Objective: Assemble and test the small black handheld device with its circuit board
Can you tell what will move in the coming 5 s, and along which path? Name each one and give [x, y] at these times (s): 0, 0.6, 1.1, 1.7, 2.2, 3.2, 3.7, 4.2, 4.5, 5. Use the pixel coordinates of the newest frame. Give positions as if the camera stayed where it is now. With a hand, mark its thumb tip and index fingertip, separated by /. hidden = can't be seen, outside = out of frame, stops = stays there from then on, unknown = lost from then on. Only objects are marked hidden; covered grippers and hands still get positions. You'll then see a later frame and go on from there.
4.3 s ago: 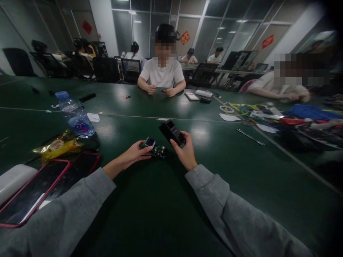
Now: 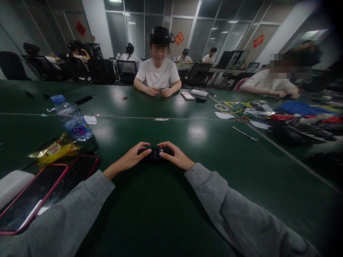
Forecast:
black device casing: [156, 153] [155, 149] [155, 147] [167, 137] [170, 138] [169, 139] [169, 139] [170, 138] [164, 138] [156, 147]
left hand: [150, 150]/[150, 145] [149, 156]/[148, 142] [149, 154]/[148, 141] [148, 154]/[148, 141] [147, 154]/[147, 142] [147, 154]/[147, 142] [147, 154]/[147, 141] [147, 153]/[148, 141] [147, 153]/[148, 141] [149, 156]/[143, 136]
right hand: [161, 154]/[158, 146] [162, 149]/[160, 145] [160, 153]/[161, 141] [169, 142]/[174, 133] [171, 143]/[176, 135] [172, 144]/[173, 135] [173, 145]/[172, 135] [173, 143]/[174, 134] [169, 146]/[171, 135] [162, 154]/[160, 142]

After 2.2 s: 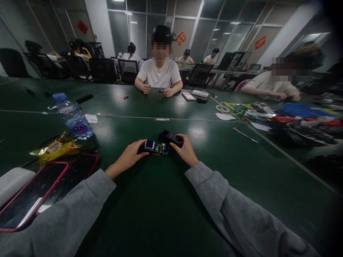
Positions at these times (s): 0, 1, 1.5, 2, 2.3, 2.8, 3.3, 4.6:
black device casing: [171, 138] [170, 138] [170, 139] [171, 138] [166, 137] [157, 147] [155, 150] [157, 151]
left hand: [148, 153]/[148, 141] [148, 153]/[148, 141] [148, 153]/[148, 141] [148, 153]/[149, 141] [148, 153]/[149, 140] [149, 155]/[144, 135] [149, 150]/[146, 140] [150, 161]/[152, 146]
right hand: [172, 143]/[177, 135] [173, 144]/[174, 135] [174, 145]/[173, 135] [174, 143]/[175, 134] [170, 146]/[173, 135] [163, 154]/[162, 142] [162, 158]/[159, 147] [165, 158]/[163, 143]

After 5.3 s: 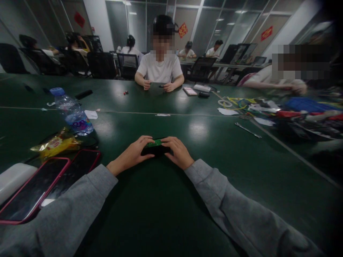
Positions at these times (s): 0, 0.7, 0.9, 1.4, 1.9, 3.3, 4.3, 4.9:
left hand: [154, 156]/[156, 142] [152, 156]/[157, 143] [152, 156]/[158, 143] [153, 156]/[157, 142] [153, 150]/[151, 135] [150, 142]/[150, 138] [143, 135]/[157, 143] [145, 138]/[151, 139]
right hand: [166, 152]/[162, 146] [161, 154]/[159, 141] [161, 154]/[159, 142] [162, 154]/[159, 144] [164, 152]/[160, 145] [169, 142]/[164, 136] [166, 152]/[164, 145] [159, 156]/[158, 139]

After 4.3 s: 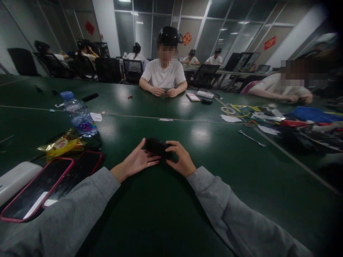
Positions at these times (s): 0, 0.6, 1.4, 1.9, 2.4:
left hand: [146, 139]/[159, 148] [148, 142]/[154, 143] [152, 145]/[156, 144] stops
right hand: [168, 157]/[166, 150] [161, 161]/[161, 144] [164, 158]/[162, 143] stops

